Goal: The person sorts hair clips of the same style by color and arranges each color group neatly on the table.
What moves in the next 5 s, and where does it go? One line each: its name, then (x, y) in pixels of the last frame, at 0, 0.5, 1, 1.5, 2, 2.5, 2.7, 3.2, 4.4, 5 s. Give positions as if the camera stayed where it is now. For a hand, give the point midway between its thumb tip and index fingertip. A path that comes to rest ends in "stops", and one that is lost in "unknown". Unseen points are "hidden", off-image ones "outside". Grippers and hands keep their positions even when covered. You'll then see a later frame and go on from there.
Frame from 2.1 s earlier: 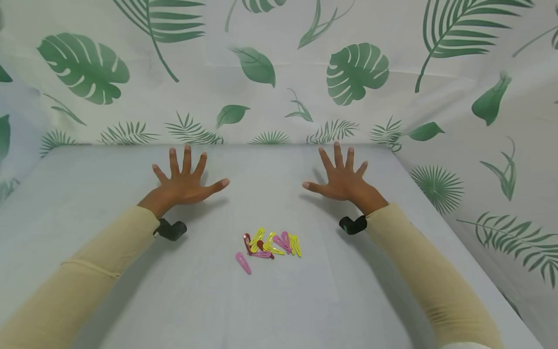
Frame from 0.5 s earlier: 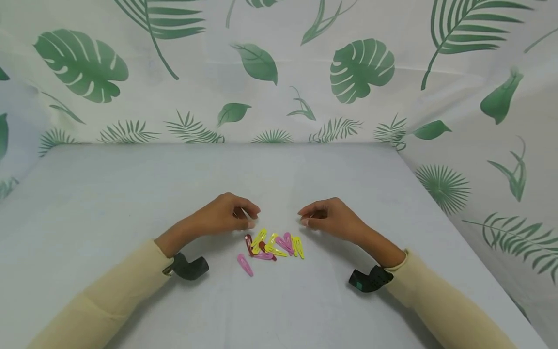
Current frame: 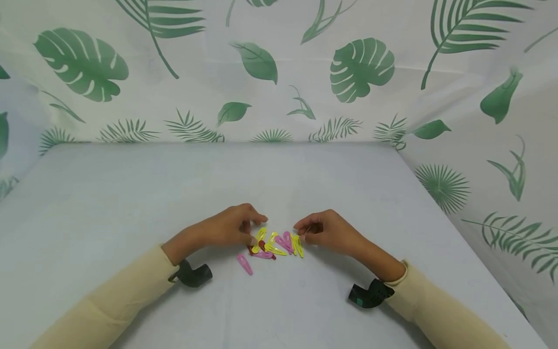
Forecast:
yellow hair clip: (261, 235) (260, 234) (259, 231) (255, 217) (258, 207) (256, 199) (256, 195) (257, 188) stops
yellow hair clip: (299, 246) (298, 244) (299, 240) (298, 231) (291, 217) (285, 204) (281, 201) (271, 189) (263, 188) (264, 188)
left hand: (272, 231) (272, 234) (272, 227) (268, 216) (269, 204) (268, 195) (267, 191) (268, 182) (265, 181) (270, 188)
right hand: (309, 234) (304, 241) (305, 236) (303, 227) (296, 212) (291, 199) (287, 195) (279, 183) stops

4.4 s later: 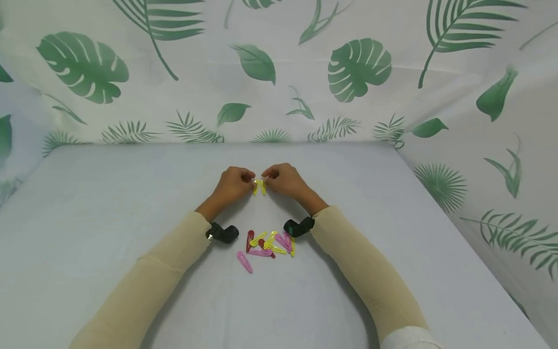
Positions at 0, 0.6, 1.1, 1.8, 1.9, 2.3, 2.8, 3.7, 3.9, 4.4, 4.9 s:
yellow hair clip: (275, 249) (275, 249) (275, 249) (275, 249) (275, 249) (275, 249) (275, 249) (274, 245) (273, 239) (276, 223) (278, 214)
right hand: (274, 179) (277, 182) (281, 188) (281, 208) (281, 211) (281, 226) (277, 239) (277, 241) (279, 235) (281, 218) (285, 210)

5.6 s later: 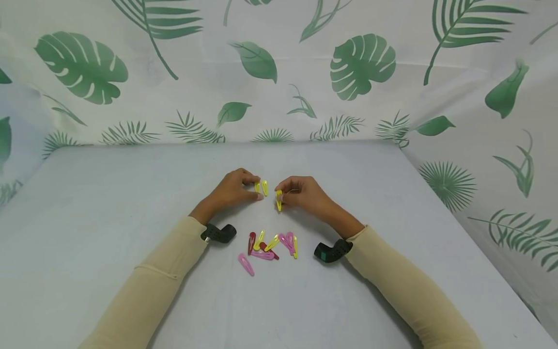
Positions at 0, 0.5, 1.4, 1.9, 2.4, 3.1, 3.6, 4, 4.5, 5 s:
yellow hair clip: (279, 200) (278, 188) (273, 185) stops
right hand: (287, 195) (285, 183) (283, 180) (283, 182) (288, 179) (288, 192) (275, 212) (268, 225) (265, 241) (264, 249)

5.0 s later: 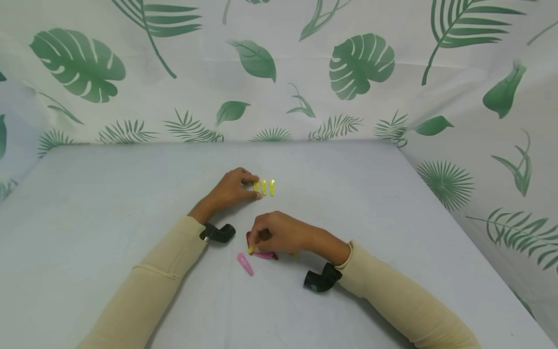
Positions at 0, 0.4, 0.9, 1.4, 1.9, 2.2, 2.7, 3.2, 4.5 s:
yellow hair clip: (253, 248) (252, 240) (259, 230) (267, 213) (275, 203) (278, 196) (281, 188) (280, 184) (282, 188)
right hand: (263, 248) (262, 240) (266, 227) (275, 210) (282, 199) (286, 191) (288, 182) (288, 179) (294, 180)

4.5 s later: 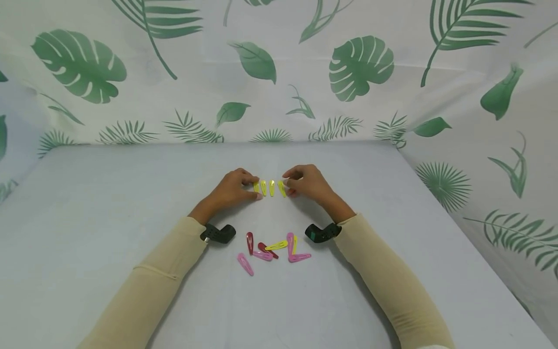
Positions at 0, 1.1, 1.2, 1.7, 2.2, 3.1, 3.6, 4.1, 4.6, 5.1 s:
right hand: (294, 181) (289, 191) (289, 193) (286, 205) (285, 217) (284, 235) (283, 241) (282, 239) (283, 243) (284, 233)

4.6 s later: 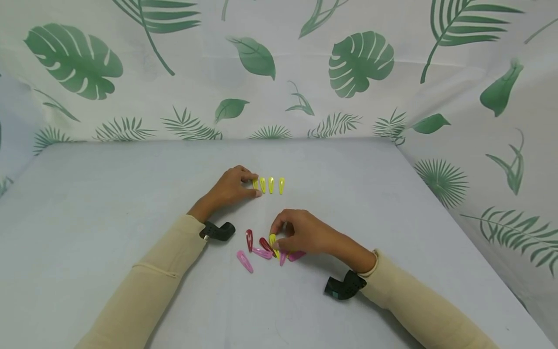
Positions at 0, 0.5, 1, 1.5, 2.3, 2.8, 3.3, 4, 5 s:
yellow hair clip: (274, 244) (277, 234) (277, 217) (289, 198) (289, 185) stops
right hand: (283, 240) (283, 230) (284, 213) (297, 193) (298, 181) (300, 180) (300, 181) (300, 185) (301, 217)

